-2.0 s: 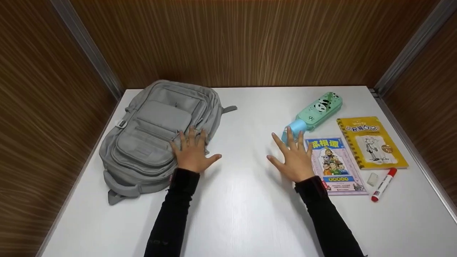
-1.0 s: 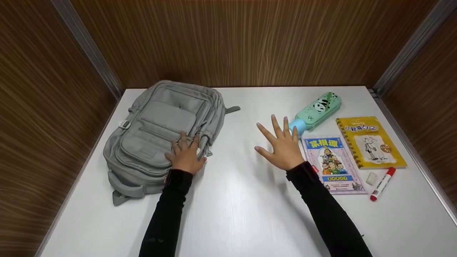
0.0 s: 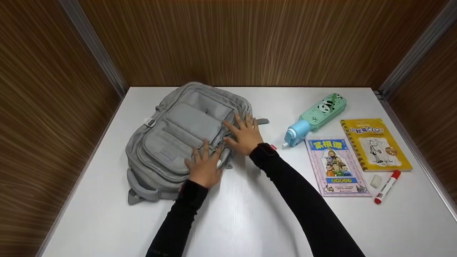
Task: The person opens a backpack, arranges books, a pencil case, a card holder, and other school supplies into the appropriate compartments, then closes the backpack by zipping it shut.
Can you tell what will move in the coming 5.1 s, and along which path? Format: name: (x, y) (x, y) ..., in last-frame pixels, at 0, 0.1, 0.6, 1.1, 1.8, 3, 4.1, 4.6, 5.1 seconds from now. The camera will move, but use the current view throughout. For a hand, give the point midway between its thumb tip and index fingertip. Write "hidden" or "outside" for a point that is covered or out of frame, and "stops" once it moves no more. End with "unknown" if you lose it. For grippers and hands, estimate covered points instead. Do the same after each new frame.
gray backpack: (188, 139) (190, 139) (199, 141) (207, 142) (210, 142) (209, 138) stops

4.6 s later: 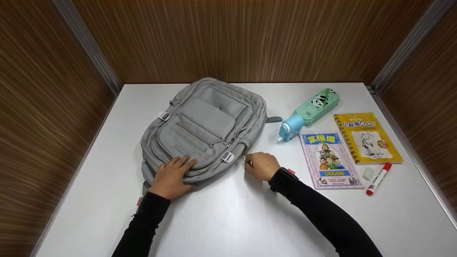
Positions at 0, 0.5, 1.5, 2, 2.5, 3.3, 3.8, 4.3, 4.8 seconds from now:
gray backpack: (204, 133) (205, 132) (213, 134) stops
left hand: (200, 172) (210, 169) (204, 162) (183, 159) (193, 164) (209, 174) (230, 180) (234, 174) (207, 162)
right hand: (252, 164) (246, 174) (255, 177) (265, 174) (271, 176) (261, 177) (251, 183) (239, 194) (255, 187)

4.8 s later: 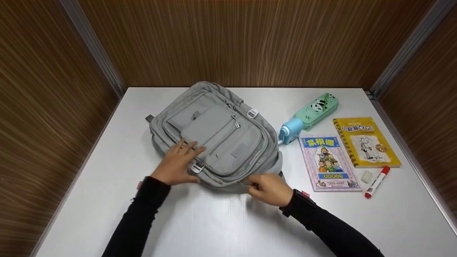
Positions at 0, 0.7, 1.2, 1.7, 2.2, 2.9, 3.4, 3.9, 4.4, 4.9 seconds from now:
gray backpack: (215, 136) (212, 135) (207, 131) (203, 132) (200, 134) (202, 137) (201, 137) (200, 137) (201, 135) (203, 133)
left hand: (208, 163) (187, 156) (190, 156) (191, 159) (196, 162) (200, 166) (200, 167) (214, 167) (206, 164) (197, 159)
right hand: (255, 187) (261, 181) (260, 181) (244, 185) (231, 181) (217, 181) (210, 184) (245, 139) (248, 147) (243, 162)

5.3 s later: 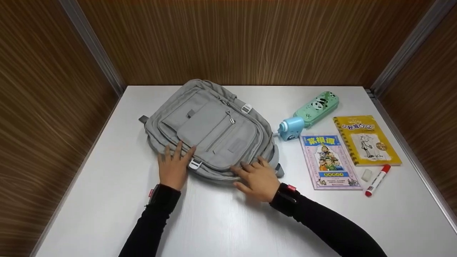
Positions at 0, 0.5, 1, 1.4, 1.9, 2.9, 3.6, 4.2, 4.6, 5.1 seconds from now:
gray backpack: (210, 131) (210, 132) (212, 133) (215, 133) (217, 134) (216, 137) stops
left hand: (192, 154) (224, 156) (227, 162) (222, 163) (212, 161) (228, 173) (233, 182) (231, 178) (229, 170) (225, 140)
right hand: (237, 173) (245, 134) (251, 139) (253, 147) (251, 159) (279, 152) (338, 166) (341, 170) (341, 169) (351, 159)

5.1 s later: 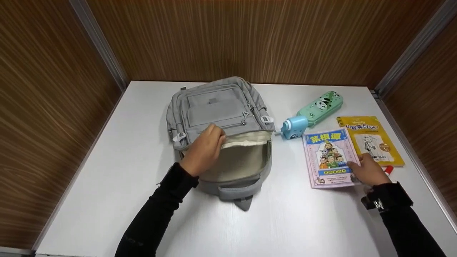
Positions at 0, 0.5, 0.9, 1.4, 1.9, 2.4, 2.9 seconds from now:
pink book with cartoon cover: (331, 158) (327, 153) (304, 153) (249, 153) (231, 146) (228, 141) hidden
left hand: (229, 137) (227, 117) (228, 113) (229, 116) (230, 119) (230, 122) (219, 125)
right hand: (354, 159) (354, 150) (329, 149) (271, 141) (241, 128) (232, 122) unknown

